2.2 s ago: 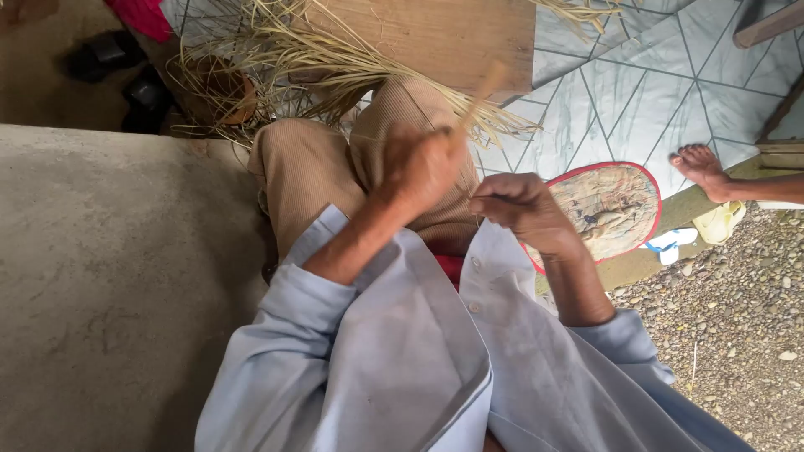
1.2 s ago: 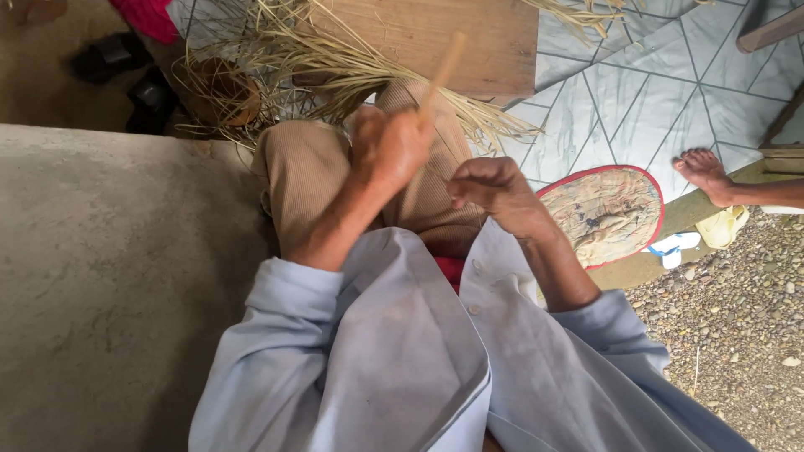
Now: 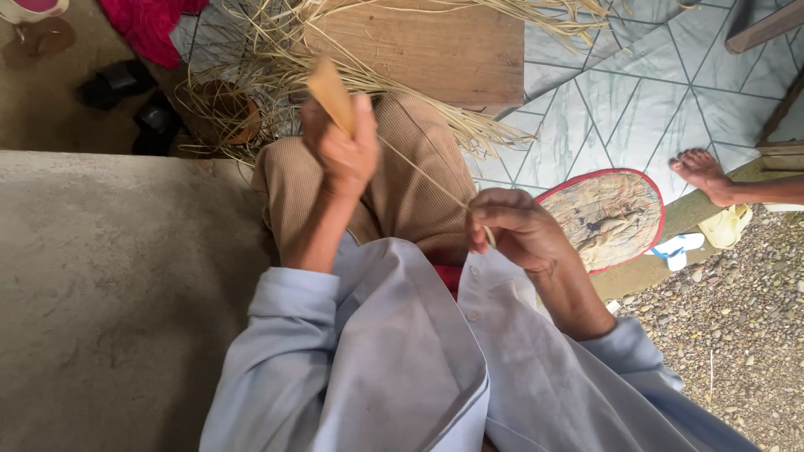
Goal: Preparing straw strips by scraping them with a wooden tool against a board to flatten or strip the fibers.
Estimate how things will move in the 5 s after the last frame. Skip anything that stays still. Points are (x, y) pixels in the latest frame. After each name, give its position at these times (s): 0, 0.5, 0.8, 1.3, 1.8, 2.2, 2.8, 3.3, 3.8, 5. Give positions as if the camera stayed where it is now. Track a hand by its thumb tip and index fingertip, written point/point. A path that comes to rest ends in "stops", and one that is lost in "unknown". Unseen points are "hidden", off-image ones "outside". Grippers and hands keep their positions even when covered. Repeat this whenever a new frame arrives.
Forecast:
flat wooden scraper: (339, 116) (330, 90) (460, 152) (334, 108) (403, 164) (322, 134) (372, 165) (181, 129) (339, 142) (335, 100)
thin straw strip: (425, 173) (426, 171) (460, 199) (572, 209) (445, 159) (426, 152) (420, 173) (353, 123) (414, 161) (403, 112)
left hand: (363, 97)/(351, 89) (358, 90)/(368, 119) (476, 168)/(454, 179) (351, 103)/(342, 130) (447, 159)/(446, 164) (385, 137)/(365, 141) (413, 160)/(408, 163) (168, 81)/(184, 93) (385, 136)/(379, 145) (368, 94)/(367, 102)
right hand: (475, 217)/(476, 225) (488, 214)/(501, 227) (456, 207)/(459, 216) (775, 167)/(734, 218) (458, 176)/(453, 179) (479, 154)/(473, 156) (428, 178)/(420, 176) (504, 159)/(501, 166) (451, 170)/(446, 173) (480, 114)/(488, 81)

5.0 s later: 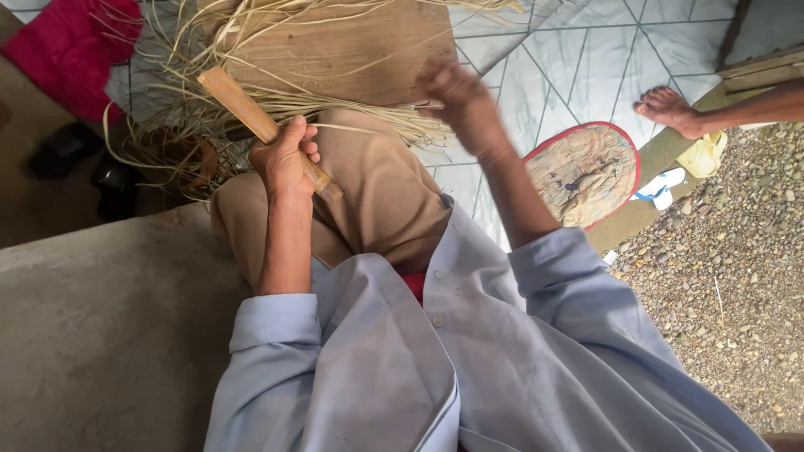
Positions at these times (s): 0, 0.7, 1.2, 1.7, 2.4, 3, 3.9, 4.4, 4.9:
flat wooden scraper: (269, 132) (243, 113) (253, 111) (265, 112) (239, 172) (229, 191) (113, 221) (273, 223) (290, 195)
thin straw strip: (342, 127) (409, 49) hidden hidden hidden hidden hidden hidden hidden
thin straw strip: (352, 73) (352, 73) (352, 73) (352, 73) (353, 58) (288, 202) (240, 236) (325, 266) (349, 136)
left hand: (301, 117)/(303, 126) (276, 103)/(270, 109) (286, 100)/(281, 109) (288, 122)/(280, 126) (276, 164)/(278, 174) (249, 161)/(257, 165) (164, 197)/(194, 190) (312, 225)/(307, 231) (335, 191)/(320, 179)
right hand: (420, 112)/(418, 79) (367, 108)/(357, 85) (391, 99)/(395, 102) (395, 121)/(397, 123) (355, 75)/(353, 63) (352, 210)/(345, 213) (478, 179)/(475, 167) (369, 198)/(363, 190) (374, 157)/(376, 155)

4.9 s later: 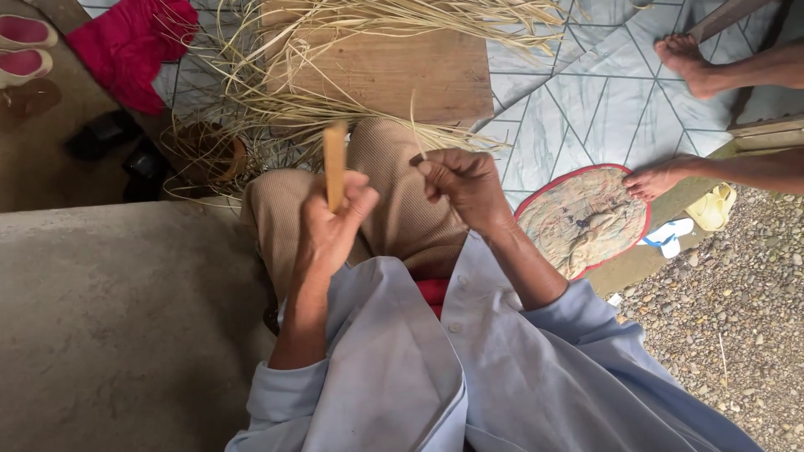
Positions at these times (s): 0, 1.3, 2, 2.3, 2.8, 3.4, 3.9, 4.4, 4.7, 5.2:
flat wooden scraper: (334, 191) (375, 112) (418, 224) (316, 144) (387, 153) (352, 122) (224, 100) (388, 194) (293, 131) (350, 169)
thin straw strip: (416, 136) (406, 182) (448, 226) (396, 194) (420, 207) (420, 218) (398, 187) (437, 224) (419, 204) (382, 127)
left hand: (377, 191)/(363, 180) (384, 116)/(367, 136) (446, 208)/(433, 212) (336, 123)/(347, 139) (411, 155)/(399, 155) (364, 126)/(349, 144) (239, 87)/(264, 115) (428, 174)/(425, 175) (310, 109)/(324, 132) (385, 163)/(392, 177)
right hand: (416, 166)/(416, 164) (435, 199)/(429, 211) (446, 207)/(443, 204) (437, 224)/(439, 237) (448, 221)/(446, 228) (471, 256)/(463, 267) (524, 240)/(533, 255) (446, 216)/(445, 223) (495, 251)/(485, 255) (464, 182)/(460, 190)

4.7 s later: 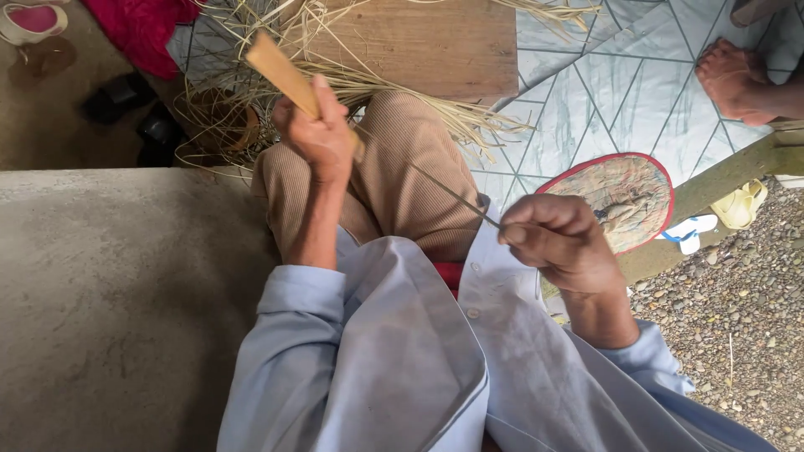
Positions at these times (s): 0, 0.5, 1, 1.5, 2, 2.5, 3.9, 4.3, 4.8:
flat wooden scraper: (305, 97) (363, 140) (396, 152) (281, 122) (422, 130) (425, 110) (258, 91) (465, 163) (390, 85)
thin straw strip: (433, 180) (399, 96) (439, 223) (403, 135) (433, 170) (439, 179) (386, 164) (480, 203) (449, 179)
left hand: (324, 74)/(338, 100) (399, 135)/(407, 150) (440, 171)/(436, 171) (303, 139)/(296, 143) (440, 160)/(436, 149) (440, 122)/(420, 148) (269, 72)/(282, 92) (461, 159)/(440, 173) (404, 99)/(391, 113)
right hand: (510, 232)/(500, 236) (482, 158)/(477, 166) (477, 151)/(468, 137) (519, 134)/(509, 139) (441, 172)/(438, 177) (455, 185)/(453, 199) (470, 220)/(467, 227) (470, 203)/(469, 214) (519, 227)/(510, 231)

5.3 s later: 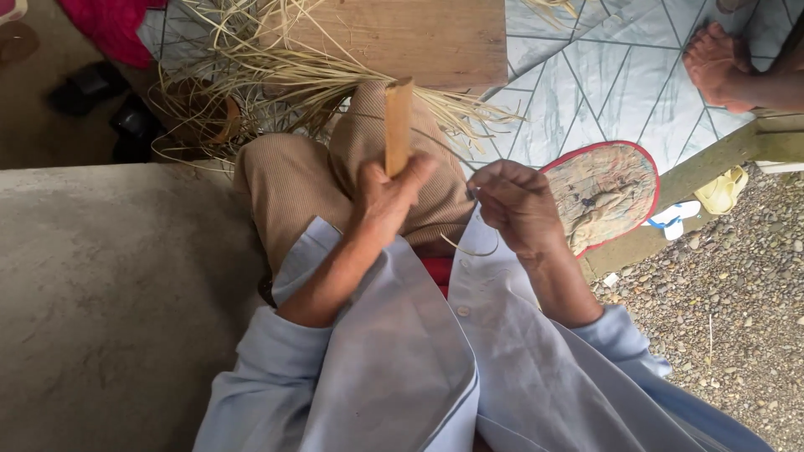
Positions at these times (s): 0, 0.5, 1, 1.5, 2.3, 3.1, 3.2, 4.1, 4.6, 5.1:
flat wooden scraper: (397, 153) (394, 168) (382, 173) (323, 155) (274, 142) (329, 150) (311, 145) (439, 160) (326, 77) (356, 133)
thin straw strip: (450, 153) (438, 172) (420, 168) (412, 186) (375, 150) (401, 177) (396, 177) (454, 199) (421, 172) (430, 182)
left hand: (440, 151)/(422, 193) (442, 166)/(444, 162) (434, 172)/(430, 166) (378, 146)/(373, 141) (309, 116)/(305, 110) (373, 137)/(366, 137) (348, 127)/(345, 125) (456, 165)/(439, 178) (340, 79)/(335, 109) (375, 116)/(346, 149)
right hand: (479, 177)/(470, 181) (448, 177)/(444, 185) (428, 181)/(425, 193) (439, 207)/(433, 223) (524, 208)/(514, 209) (419, 195)/(419, 206) (427, 205)/(428, 218) (447, 200)/(449, 210) (519, 218)/(525, 230) (491, 214)/(497, 225)

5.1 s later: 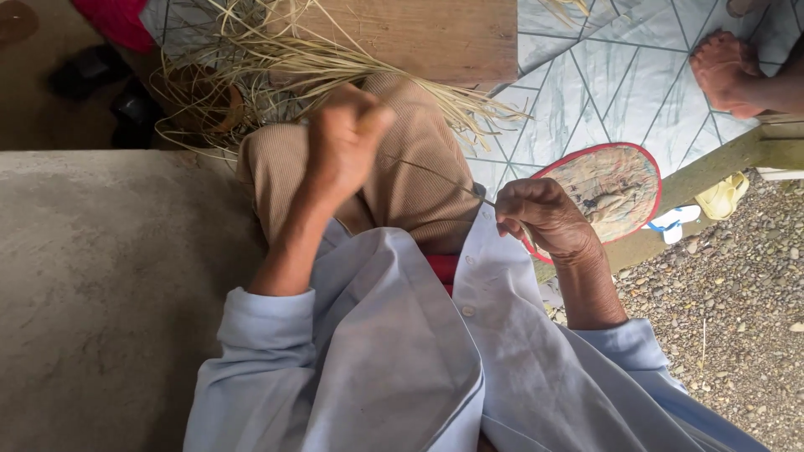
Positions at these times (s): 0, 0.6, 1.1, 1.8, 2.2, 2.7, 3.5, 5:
flat wooden scraper: (367, 123) (389, 137) (396, 143) (334, 110) (262, 80) (361, 141) (301, 126) (403, 144)
thin straw strip: (440, 176) (442, 183) (417, 178) (405, 167) (380, 152) (423, 157) (419, 171) (441, 172)
left hand: (387, 107)/(356, 139) (406, 161)/(398, 166) (401, 163)/(392, 160) (350, 122)/(339, 135) (280, 94)/(275, 105) (379, 137)/(361, 152) (352, 119)/(354, 127) (439, 159)/(437, 148)
right hand: (499, 211)/(505, 222) (486, 201)/(477, 193) (437, 182)/(433, 198) (466, 193)/(464, 210) (479, 193)/(496, 218) (471, 183)/(459, 192) (484, 195)/(476, 196) (433, 176)/(437, 186)

